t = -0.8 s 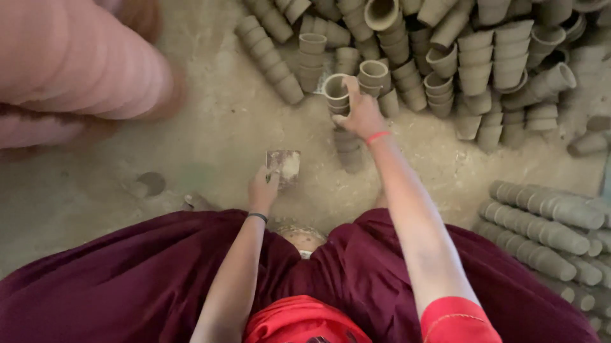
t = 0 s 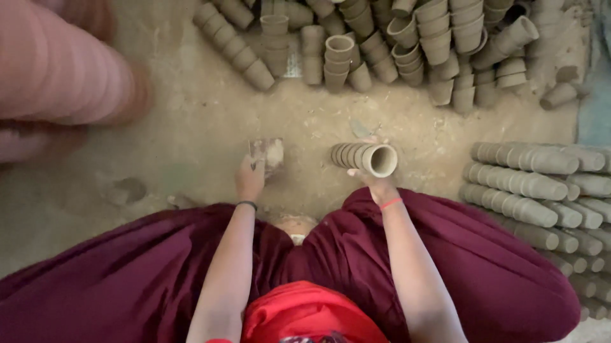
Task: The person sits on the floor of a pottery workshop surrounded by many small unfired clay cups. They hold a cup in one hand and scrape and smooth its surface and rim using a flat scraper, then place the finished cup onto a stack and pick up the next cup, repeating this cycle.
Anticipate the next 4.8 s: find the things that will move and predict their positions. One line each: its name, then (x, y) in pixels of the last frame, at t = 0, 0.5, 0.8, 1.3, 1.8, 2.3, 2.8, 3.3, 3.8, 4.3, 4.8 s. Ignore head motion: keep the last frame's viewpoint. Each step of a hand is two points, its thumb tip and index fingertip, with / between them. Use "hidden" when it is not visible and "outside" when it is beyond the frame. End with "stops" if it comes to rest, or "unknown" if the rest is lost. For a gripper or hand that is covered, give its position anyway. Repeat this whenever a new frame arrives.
stack of nested clay cups: (358, 157) (355, 126) (340, 119) (347, 117) stops
flat square scraper sheet: (267, 155) (265, 157) (266, 157) (276, 155) (433, 122) (475, 107) (372, 118) (300, 150) (302, 170) (301, 187) (249, 142)
single unfired clay cup: (381, 160) (377, 124) (359, 119) (353, 116) (353, 116) (353, 113) (277, 114) (292, 148) (309, 185) (310, 202) (368, 127)
left hand: (261, 159)/(256, 162) (259, 162)/(253, 165) (260, 161)/(255, 163) (266, 161)/(263, 166) (328, 150)/(299, 105) (362, 136)/(362, 95) (282, 102)/(271, 94) (281, 142)/(298, 137) (298, 172)/(304, 165) (302, 179)/(306, 178) (250, 143)/(238, 137)
right hand: (349, 173)/(366, 141) (348, 138)/(358, 121) (332, 132)/(343, 116) (333, 138)/(347, 126) (412, 143)/(416, 139) (459, 121)/(460, 130) (369, 152)/(372, 154) (313, 198)/(316, 168) (322, 157)/(305, 153) (320, 171)/(309, 167) (351, 126)/(376, 91)

